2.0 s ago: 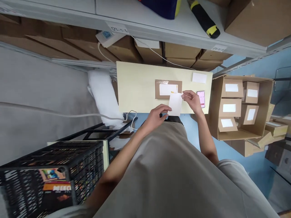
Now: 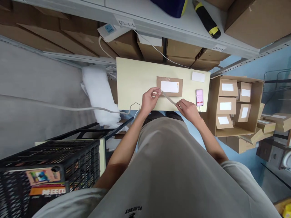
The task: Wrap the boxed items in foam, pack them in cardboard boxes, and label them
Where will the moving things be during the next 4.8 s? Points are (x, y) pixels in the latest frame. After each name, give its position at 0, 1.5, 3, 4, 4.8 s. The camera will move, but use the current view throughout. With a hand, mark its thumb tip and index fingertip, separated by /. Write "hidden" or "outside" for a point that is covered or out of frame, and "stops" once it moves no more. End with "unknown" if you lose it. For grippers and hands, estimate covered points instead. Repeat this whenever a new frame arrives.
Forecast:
white shipping label: (169, 99) (169, 85) stops
left hand: (160, 92)/(160, 89) (159, 82)/(159, 83) (160, 86)/(160, 86) (165, 87)/(161, 86) (172, 90)/(171, 82)
right hand: (176, 105)/(175, 107) (178, 84)/(179, 85) (178, 87)/(178, 88) (173, 83)/(177, 87) (171, 89)/(171, 82)

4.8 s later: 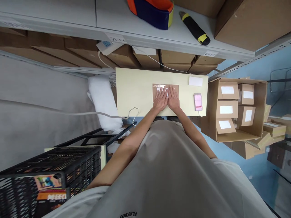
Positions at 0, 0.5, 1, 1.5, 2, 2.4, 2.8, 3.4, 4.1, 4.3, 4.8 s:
white shipping label: (165, 92) (165, 93) (165, 92) (165, 94) (167, 97) (185, 114) (208, 129) (244, 130) (239, 116) (240, 114) (238, 111)
small taped cardboard box: (165, 93) (165, 93) (165, 93) (165, 93) (168, 100) (184, 117) (207, 131) (244, 131) (238, 117) (239, 114) (237, 112)
left hand: (168, 96)/(168, 88) (165, 97)/(161, 89) (165, 98)/(166, 90) (155, 99)/(149, 93) (153, 98)/(151, 96) (171, 112)/(170, 109) (200, 126)/(201, 119) (246, 130)/(248, 123) (244, 115)/(243, 109) (246, 111)/(245, 106) (222, 110)/(225, 108)
right hand: (168, 95)/(168, 88) (168, 96)/(169, 88) (166, 97)/(166, 90) (177, 97)/(182, 92) (176, 105)/(181, 97) (194, 127)/(200, 118) (216, 146)/(216, 137) (250, 141)/(245, 138) (245, 125)/(241, 124) (244, 121)/(241, 121) (239, 119)/(234, 117)

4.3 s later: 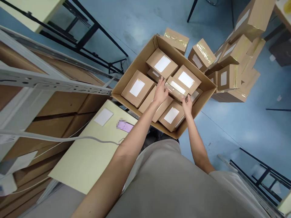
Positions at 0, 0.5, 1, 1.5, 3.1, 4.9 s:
left hand: (170, 87)/(168, 80) (137, 125)/(138, 117) (127, 149)/(124, 143) (102, 190)/(97, 186) outside outside
right hand: (182, 96)/(186, 93) (173, 101)/(174, 99) (142, 115)/(145, 113) (109, 168)/(116, 157) outside outside

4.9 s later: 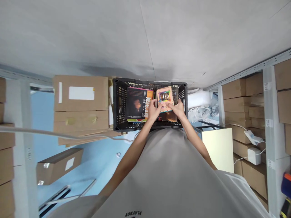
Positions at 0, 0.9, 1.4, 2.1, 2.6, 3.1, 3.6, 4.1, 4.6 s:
pink booklet with rainbow-framed picture: (165, 97) (140, 99) (147, 101) (166, 102) (166, 102) (163, 106) (182, 135) (213, 189) (233, 192)
dark book with sunset cover: (166, 114) (144, 113) (140, 104) stops
left hand: (160, 102)/(158, 100) (139, 107)/(135, 103) (146, 109)/(141, 103) (163, 110)/(160, 103) unknown
right hand: (167, 102)/(171, 99) (144, 108)/(148, 106) (153, 107)/(155, 104) (167, 108)/(168, 107) (165, 110)/(168, 107) (165, 114)/(169, 112) (190, 140)/(189, 135) (223, 187)/(222, 178) (232, 199)/(228, 191)

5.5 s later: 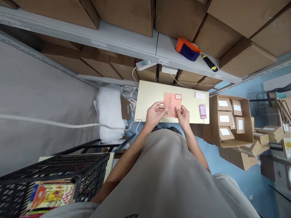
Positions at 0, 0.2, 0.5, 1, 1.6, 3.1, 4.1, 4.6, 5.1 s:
pink booklet with rainbow-framed picture: (172, 105) (172, 103) (177, 102) (189, 100) (196, 98) (172, 90) (161, 90) (171, 93) (180, 95)
left hand: (169, 109)/(165, 104) (166, 108)/(163, 103) (169, 107)/(166, 101) (184, 103)/(179, 97) (189, 102)/(184, 98) (147, 88)/(142, 85) (133, 84)/(128, 81) (166, 94)/(165, 96) (181, 99)/(179, 101)
right hand: (176, 106)/(173, 106) (175, 105)/(173, 104) (180, 103)/(178, 103) (194, 101)/(189, 101) (201, 98)/(196, 99) (175, 90)/(173, 92) (164, 90)/(164, 92) (176, 94)/(177, 91) (186, 95)/(181, 95)

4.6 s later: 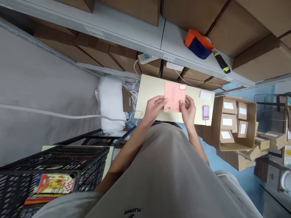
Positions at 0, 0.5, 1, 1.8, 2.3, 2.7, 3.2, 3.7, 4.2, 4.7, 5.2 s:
pink booklet with rainbow-framed picture: (175, 97) (185, 100) (191, 102) (187, 101) (190, 101) (185, 99) (188, 101) (196, 96) (201, 102) (193, 104) (198, 104)
left hand: (169, 99)/(168, 99) (185, 105)/(183, 107) (177, 97)/(176, 101) (188, 105)/(185, 104) (185, 106)/(181, 98) (183, 103)/(180, 102) (183, 103)/(180, 99) (197, 108)/(194, 105) (197, 105)/(192, 103) (190, 107)/(186, 102) (195, 102)/(189, 105)
right hand: (181, 100)/(182, 95) (192, 101)/(186, 99) (199, 103)/(192, 100) (196, 102)/(192, 99) (196, 102)/(189, 101) (192, 102)/(190, 97) (194, 105)/(188, 103) (195, 106)/(192, 101) (206, 106)/(199, 103) (201, 106)/(196, 98) (208, 103)/(202, 109)

